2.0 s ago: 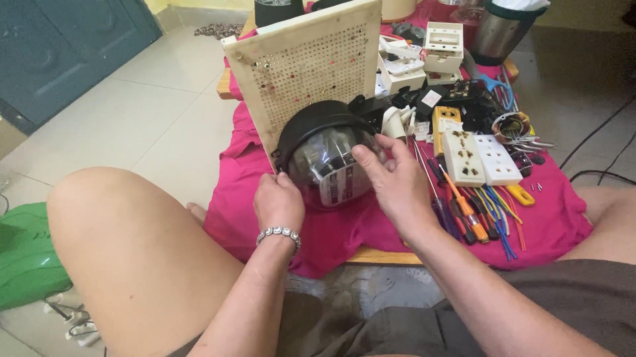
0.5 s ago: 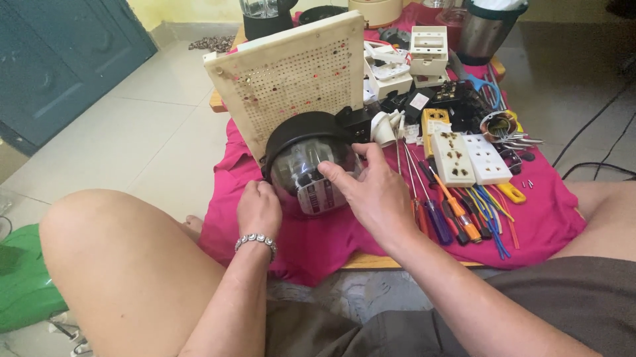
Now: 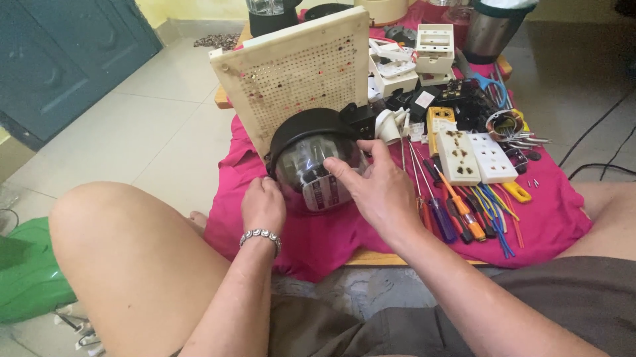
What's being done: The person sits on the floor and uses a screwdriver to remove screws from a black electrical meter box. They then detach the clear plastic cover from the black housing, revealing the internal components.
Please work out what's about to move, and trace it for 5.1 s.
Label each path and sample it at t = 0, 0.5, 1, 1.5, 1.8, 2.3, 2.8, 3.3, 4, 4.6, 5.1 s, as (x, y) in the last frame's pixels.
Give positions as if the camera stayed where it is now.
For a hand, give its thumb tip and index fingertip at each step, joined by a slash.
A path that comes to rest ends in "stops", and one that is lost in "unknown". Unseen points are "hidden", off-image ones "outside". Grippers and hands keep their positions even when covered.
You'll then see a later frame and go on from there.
clear meter cover with black rim: (317, 171) (320, 171) (319, 169) (317, 169) (317, 169) (316, 169) (316, 168) (323, 161) (327, 161) (329, 158) (333, 153)
long metal screw: hidden hidden hidden hidden hidden hidden (272, 190) (302, 176) (356, 151) (398, 147) (387, 133)
left hand: (268, 179)/(272, 191) (275, 178)/(276, 186) (275, 171)/(276, 186) (272, 177)/(275, 185) (265, 185)/(282, 193) (277, 191)/(283, 202) (274, 199)/(292, 206) (328, 159)/(324, 157) (353, 162)/(344, 160) (351, 170)/(343, 139) (346, 169)/(317, 133)
right hand: (330, 159)/(359, 150) (338, 164)/(362, 151) (338, 161)/(362, 151) (336, 158)/(360, 150) (336, 160)/(361, 151) (335, 156)/(361, 141) (330, 157)/(356, 133) (337, 158)/(357, 131) (374, 133)/(364, 139) (403, 141)/(402, 147) (395, 127)/(393, 126)

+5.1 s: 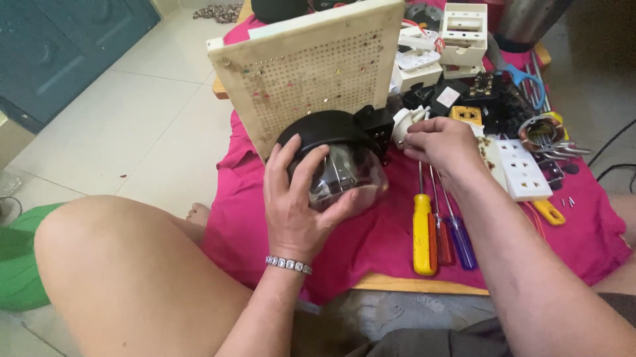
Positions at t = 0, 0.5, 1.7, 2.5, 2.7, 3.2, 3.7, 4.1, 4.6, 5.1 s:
black electric meter on cream perforated board: (314, 104) (315, 104) (319, 111) (317, 107) (313, 106) (303, 107) (289, 106) (278, 103) (234, 95) (212, 103)
clear meter cover with black rim: (340, 173) (341, 171) (338, 183) (340, 199) (340, 201) (344, 213) (350, 226) (362, 250) (365, 219) (366, 180)
left hand: (355, 190)/(323, 148) (353, 189)/(322, 147) (357, 196)/(299, 133) (277, 122)/(275, 128) (277, 120)/(273, 120) (263, 121)/(264, 126) (248, 122)/(249, 126) (241, 121)/(241, 123) (199, 130)/(212, 135) (170, 141)/(196, 147)
right hand: (411, 136)/(409, 134) (405, 114)/(396, 98) (348, 171)/(376, 146) (358, 181)/(390, 152) (357, 181)/(385, 153) (374, 200)/(392, 167) (397, 224)/(384, 177) (390, 213)/(388, 197) (395, 207)/(393, 172) (389, 175)/(400, 157)

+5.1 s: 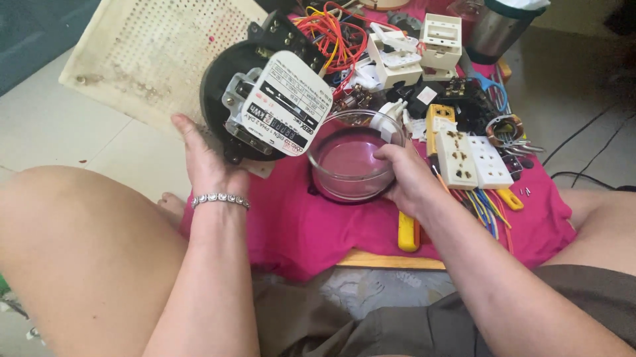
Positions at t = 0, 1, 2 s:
black electric meter on cream perforated board: (211, 74) (223, 69) (362, 133)
left hand: (171, 105)/(190, 119) (183, 112)/(228, 112) (285, 116)/(319, 128)
right hand: (376, 153)/(385, 139) (390, 154)/(403, 158) (437, 138)/(419, 136)

